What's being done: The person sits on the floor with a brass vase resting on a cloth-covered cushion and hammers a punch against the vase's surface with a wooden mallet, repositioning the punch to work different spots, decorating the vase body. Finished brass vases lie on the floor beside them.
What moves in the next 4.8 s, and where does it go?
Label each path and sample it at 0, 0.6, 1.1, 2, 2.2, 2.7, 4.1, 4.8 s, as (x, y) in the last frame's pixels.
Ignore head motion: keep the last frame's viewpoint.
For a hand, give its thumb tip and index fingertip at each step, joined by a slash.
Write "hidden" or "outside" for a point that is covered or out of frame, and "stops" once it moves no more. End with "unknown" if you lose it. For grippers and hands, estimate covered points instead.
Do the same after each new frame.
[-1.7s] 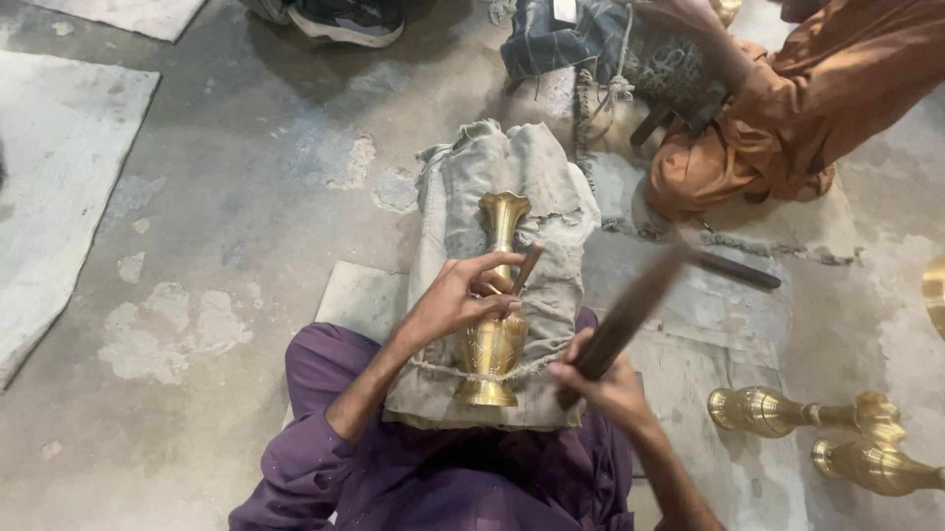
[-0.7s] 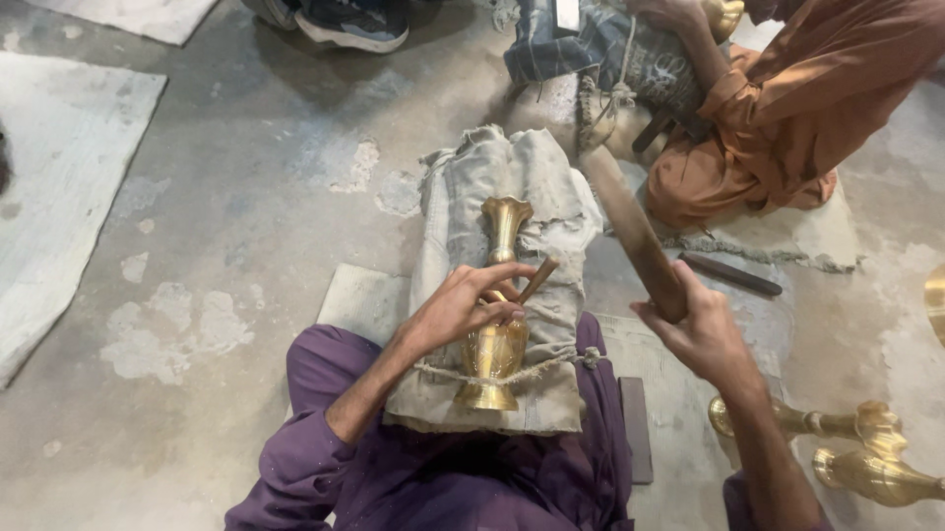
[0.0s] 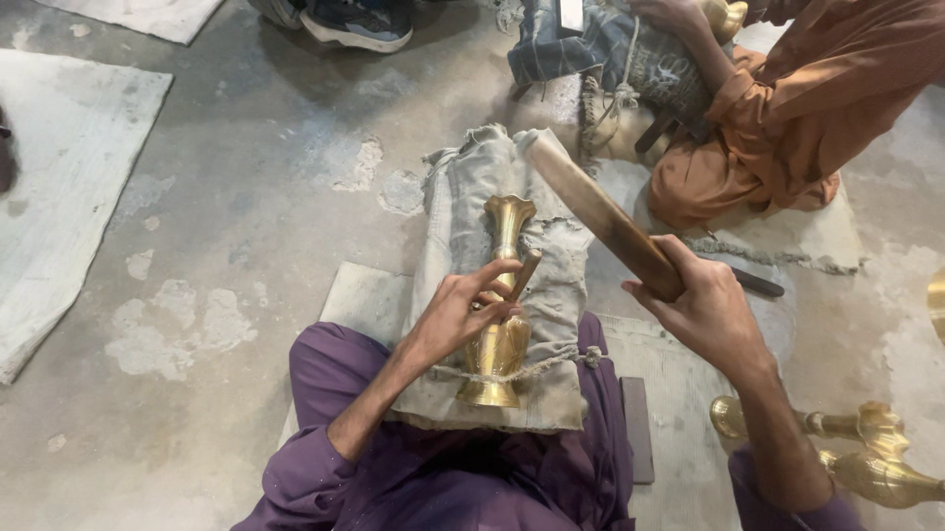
wooden mallet stick: (610, 224) (599, 259) (599, 264) (590, 217) (581, 241) (581, 249) (627, 210) (594, 260)
small metal punch: (521, 277) (516, 281) (514, 284) (512, 287) (514, 288) (515, 290) (507, 295) (483, 301)
left hand: (517, 307)/(522, 266) (511, 308)/(513, 265) (512, 313)/(511, 268) (511, 317)/(511, 273) (511, 319)/(512, 277) (512, 320)/(514, 280) (507, 325)/(503, 281) (499, 313)/(500, 279)
right hand: (626, 287)/(647, 245) (637, 296)/(634, 256) (634, 293)/(628, 261) (607, 275)/(630, 238) (615, 283)/(624, 255) (615, 287)/(620, 253) (617, 284)/(642, 254) (617, 319)/(630, 298)

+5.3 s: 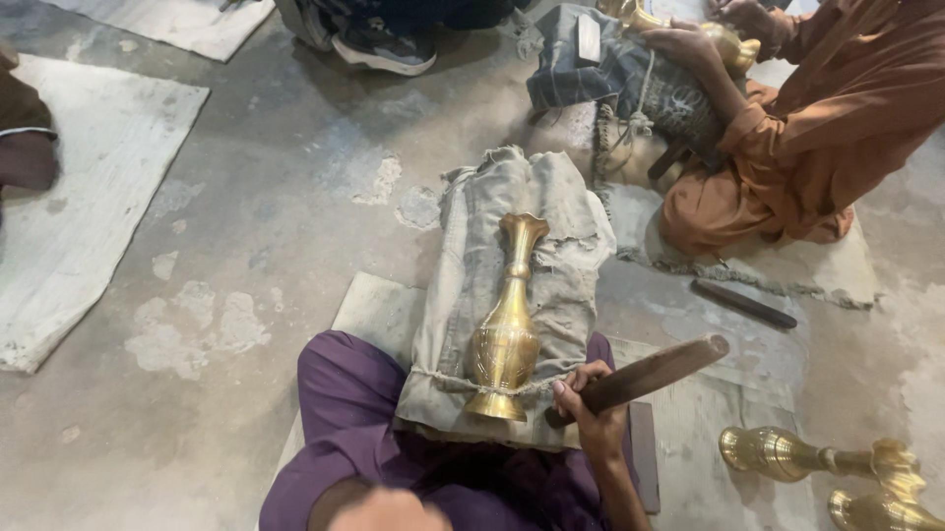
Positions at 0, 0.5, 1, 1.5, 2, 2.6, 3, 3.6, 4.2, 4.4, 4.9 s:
wooden mallet stick: (638, 379) (616, 386) (495, 414) (450, 417) (604, 370) (624, 371) (607, 377) (613, 376) (591, 264) (576, 252) (600, 240)
small metal punch: (472, 329) (452, 340) (433, 351) (444, 360) (428, 304) (461, 281) (467, 287) (485, 286) (491, 288) stops
right hand: (558, 386)/(577, 387) (544, 397)/(561, 395) (523, 440)/(531, 406) (520, 436)/(522, 414) (558, 400)/(565, 395) (548, 391)/(562, 387) (542, 396)/(556, 391) (543, 396)/(557, 392) (599, 330)/(613, 282) (609, 297)/(606, 241) (628, 257)/(583, 219)

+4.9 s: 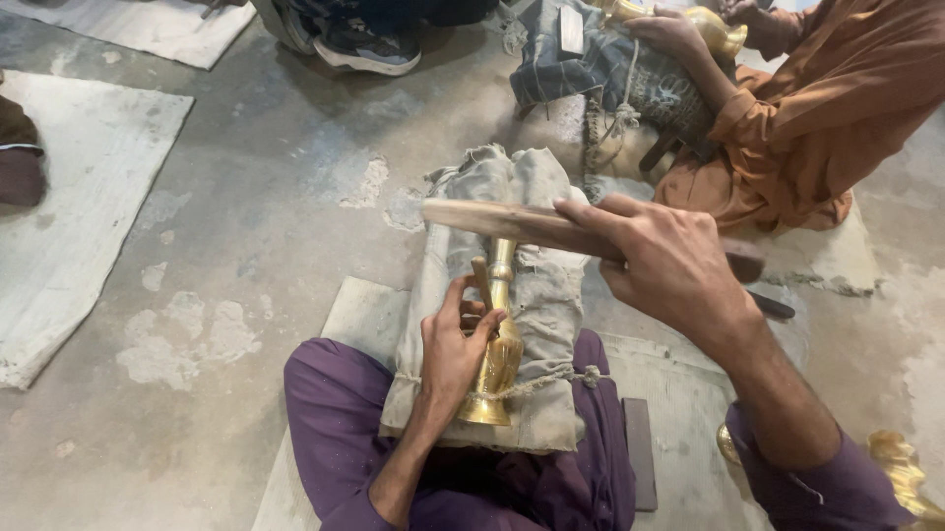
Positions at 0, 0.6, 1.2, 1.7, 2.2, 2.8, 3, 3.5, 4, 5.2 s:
wooden mallet stick: (583, 237) (602, 243) (626, 268) (630, 263) (624, 262) (643, 286) (651, 309) (645, 303) (636, 295) (647, 325)
small metal punch: (484, 286) (496, 284) (504, 284) (516, 291) (519, 292) (521, 296) (523, 301) (524, 298) (524, 306) (524, 315)
left hand: (504, 311)/(483, 279) (507, 312)/(492, 273) (513, 314)/(499, 272) (519, 320)/(513, 273) (520, 321)/(520, 274) (522, 324)/(520, 278) (519, 327)/(520, 281) (520, 328)/(521, 283) (521, 332)/(524, 289) (518, 339)/(524, 295)
right hand: (613, 253)/(566, 216) (632, 270)/(586, 220) (648, 290)/(605, 233) (653, 302)/(627, 234) (658, 319)/(635, 251) (666, 332)/(657, 259) (660, 337)/(644, 272) (660, 341)/(648, 273) (665, 348)/(654, 277) (663, 351)/(645, 290)

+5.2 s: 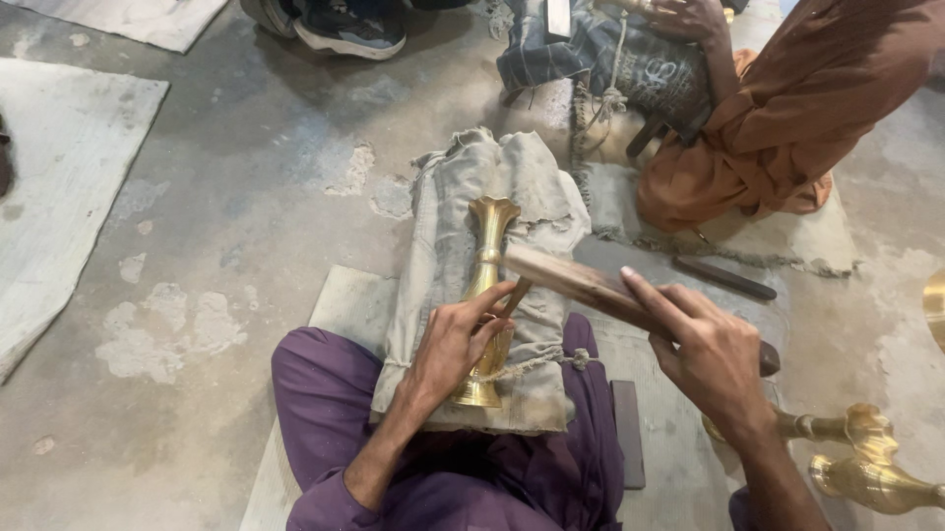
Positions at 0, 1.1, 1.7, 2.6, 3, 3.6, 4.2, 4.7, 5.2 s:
wooden mallet stick: (635, 307) (634, 311) (632, 298) (629, 340) (613, 233) (565, 229) (583, 216) (585, 234) (604, 254)
small metal punch: (514, 299) (508, 305) (506, 311) (463, 271) (474, 271) (475, 271) (485, 271) (498, 276) (503, 281)
left hand: (508, 324)/(514, 280) (508, 332)/(508, 287) (509, 336)/(505, 291) (480, 299)/(453, 254) (490, 299)/(473, 262) (491, 300)/(474, 262) (495, 301)/(481, 258) (503, 307)/(495, 261) (504, 312)/(501, 265)
right hand: (651, 333)/(633, 272) (646, 334)/(638, 273) (650, 335)/(641, 278) (544, 384)/(556, 371) (591, 330)/(610, 291) (602, 258)/(561, 193) (626, 246)/(581, 202) (637, 282)/(600, 211) (643, 298)/(624, 224)

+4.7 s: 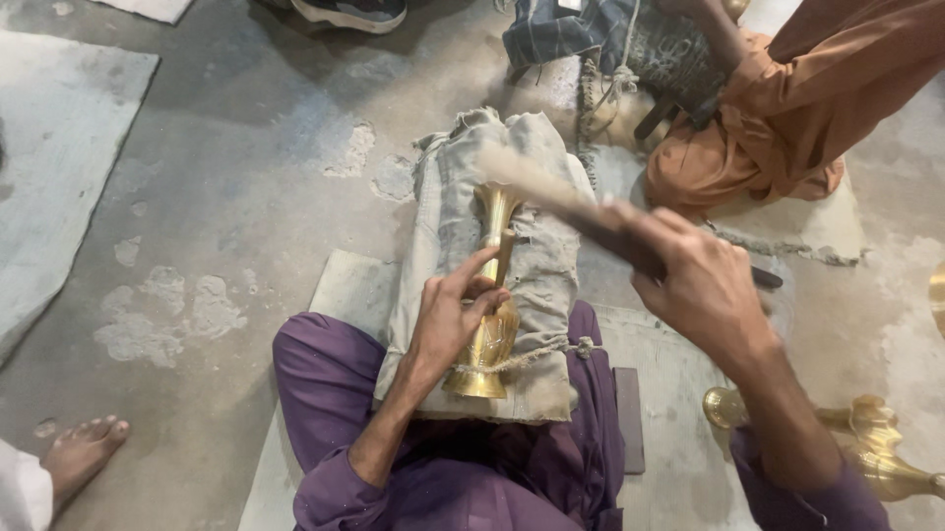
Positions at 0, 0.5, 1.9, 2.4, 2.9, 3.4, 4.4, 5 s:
wooden mallet stick: (594, 221) (613, 242) (628, 265) (615, 252) (616, 252) (609, 243) (608, 235) (618, 293)
small metal punch: (502, 263) (508, 267) (508, 273) (505, 275) (506, 279) (506, 282) (505, 288) (506, 301)
left hand: (507, 295)/(499, 248) (508, 299)/(506, 251) (508, 303)/(504, 258) (505, 306)/(504, 261) (507, 308)/(504, 263) (506, 311)/(505, 266) (504, 317)/(503, 275) (506, 323)/(501, 281)
right hand: (645, 271)/(610, 198) (650, 287)/(635, 211) (650, 294)/(626, 236) (644, 294)/(628, 233) (643, 298)/(627, 233) (648, 300)/(630, 239) (638, 299)/(624, 239) (639, 310)/(620, 270)

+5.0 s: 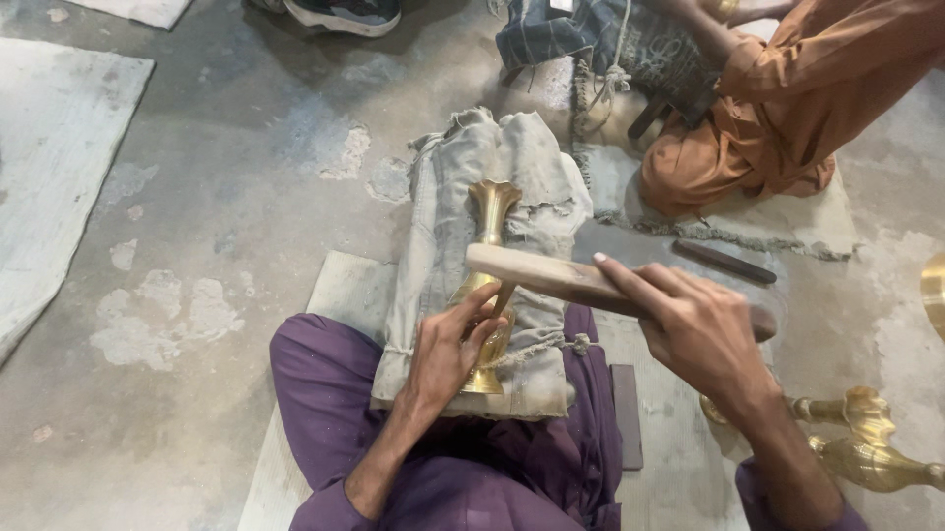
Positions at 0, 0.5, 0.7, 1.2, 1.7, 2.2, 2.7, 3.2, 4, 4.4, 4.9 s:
wooden mallet stick: (613, 289) (628, 297) (612, 264) (615, 286) (604, 209) (628, 222) (624, 246) (632, 236) (619, 227) (634, 262) (632, 263)
small metal punch: (502, 299) (501, 297) (460, 269) (475, 256) (479, 258) (487, 259) (499, 266) (501, 267) (503, 272) stops
left hand: (502, 321)/(497, 279) (494, 317)/(489, 283) (476, 294)/(459, 258) (490, 286)/(473, 245) (493, 287)/(475, 248) (498, 290)/(482, 246) (498, 294)/(495, 248) (503, 298)/(499, 254) (501, 303)/(499, 258) stops
right hand: (635, 306)/(615, 266) (647, 311)/(612, 265) (647, 316)/(635, 247) (622, 302)/(601, 259) (632, 235)/(600, 177) (645, 235)/(612, 183) (647, 253)/(620, 201) (661, 270)/(641, 207) (650, 279)/(632, 219) (649, 279)/(631, 230) (653, 281)/(632, 232)

